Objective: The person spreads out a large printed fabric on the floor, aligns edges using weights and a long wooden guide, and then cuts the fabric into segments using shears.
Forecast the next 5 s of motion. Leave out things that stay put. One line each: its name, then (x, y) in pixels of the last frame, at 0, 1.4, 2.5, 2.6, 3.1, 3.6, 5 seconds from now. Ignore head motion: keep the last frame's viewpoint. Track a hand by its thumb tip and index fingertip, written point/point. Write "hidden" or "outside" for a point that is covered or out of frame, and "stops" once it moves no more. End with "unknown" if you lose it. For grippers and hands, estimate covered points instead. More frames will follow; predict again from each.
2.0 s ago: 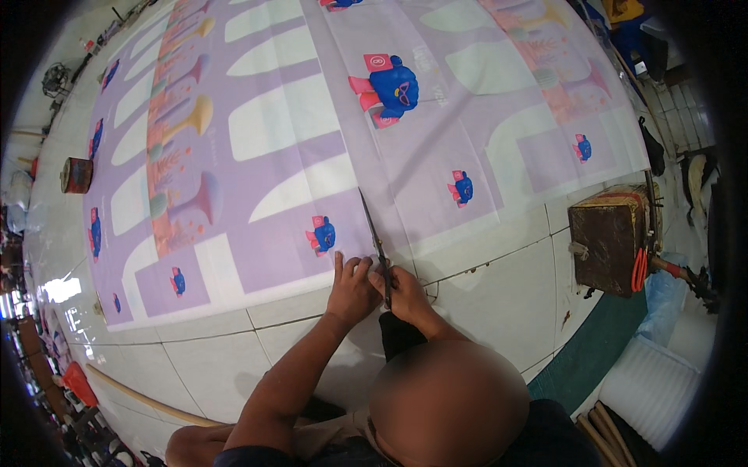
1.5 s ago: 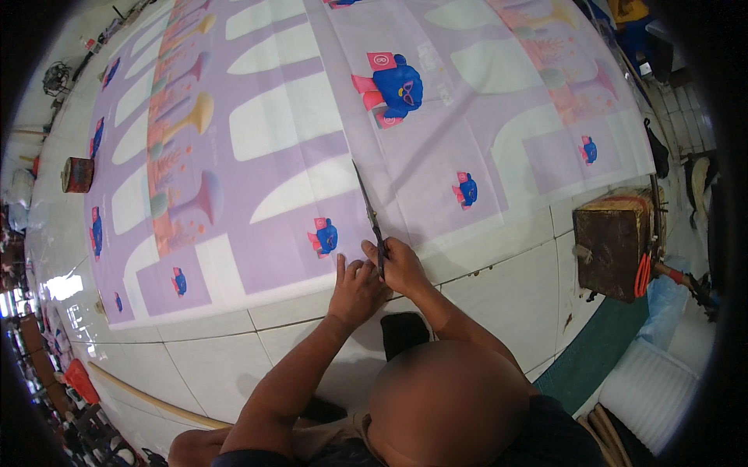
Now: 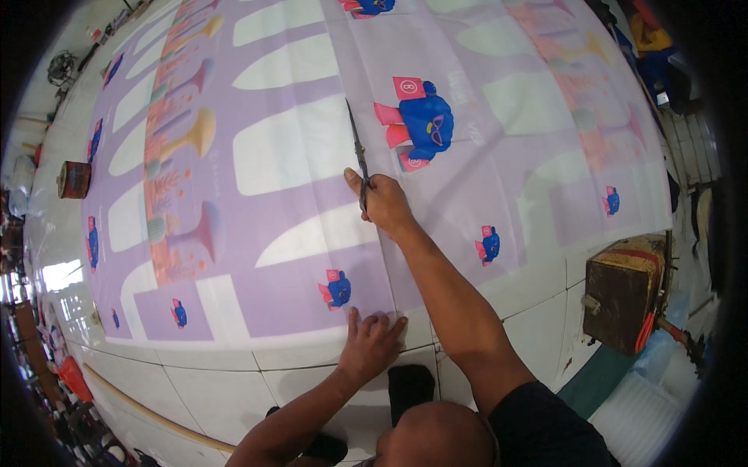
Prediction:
large black shears: (360, 155) (343, 91) (333, 55) (340, 55) (338, 59) (342, 73) (329, 32)
left hand: (399, 346)/(403, 320) (396, 349)/(405, 325) (387, 277)/(375, 243) (358, 172)/(333, 142) (359, 141)/(325, 110) (360, 155)/(328, 128) (365, 162)/(334, 135)
right hand: (347, 174)/(365, 203) (329, 102)/(349, 129) (322, 64)/(339, 87) (325, 64)/(342, 87) (328, 70)/(341, 95) (332, 90)/(344, 104) (320, 42)/(335, 59)

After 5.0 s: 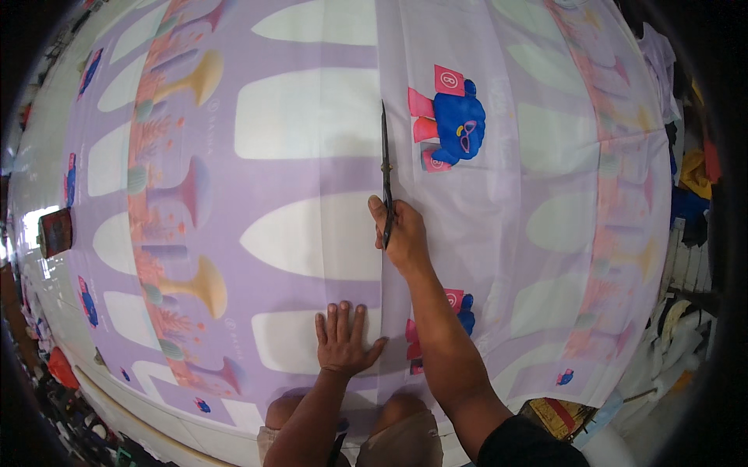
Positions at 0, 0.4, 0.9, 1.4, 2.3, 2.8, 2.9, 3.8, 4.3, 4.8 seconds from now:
large black shears: (386, 170) (387, 149) (383, 117) (377, 68) (381, 73) (380, 74) (379, 71) (375, 29) (372, 14) outside
left hand: (383, 339)/(360, 308) (384, 340)/(361, 308) (383, 340)/(362, 310) (382, 341)/(359, 311) (365, 123)/(352, 81) (374, 139)/(349, 90) (372, 138)/(348, 91) (374, 141)/(346, 91) (371, 147)/(346, 94) (375, 149)/(348, 98)
right hand: (371, 198)/(383, 223) (372, 174)/(384, 203) (366, 136)/(382, 164) (363, 73)/(374, 112) (367, 89)/(378, 122) (367, 91)/(377, 120) (365, 89)/(374, 119) (363, 40)/(372, 73) (360, 21)/(372, 52) outside/(372, 24)

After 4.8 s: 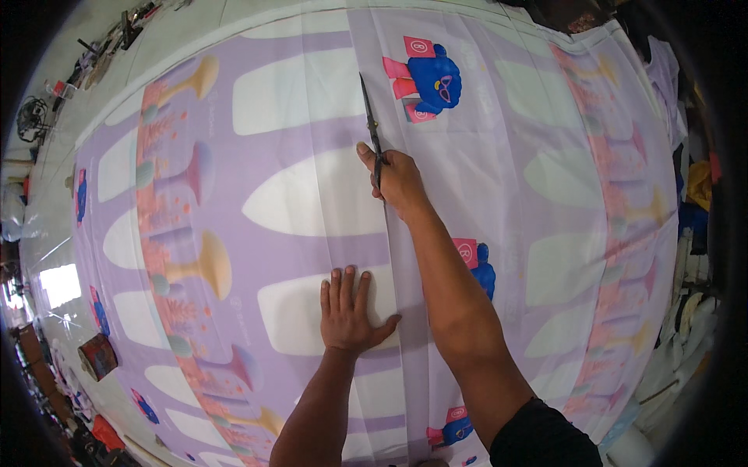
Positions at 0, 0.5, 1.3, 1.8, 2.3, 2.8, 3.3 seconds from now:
large black shears: (372, 130) (361, 66) (355, 19) (541, 289) (472, 379) (492, 382) (481, 460)
left hand: (393, 317)/(364, 274) (396, 321)/(368, 278) (400, 322)/(373, 283) (405, 316)/(375, 273) (381, 293)/(356, 257) outside/(277, 464) outside
right hand: (358, 143)/(378, 176) (343, 72)/(360, 98) (337, 30)/(354, 53) (493, 311)/(502, 297) (455, 393)/(479, 385) (466, 402)/(491, 390) (469, 466)/(474, 465)

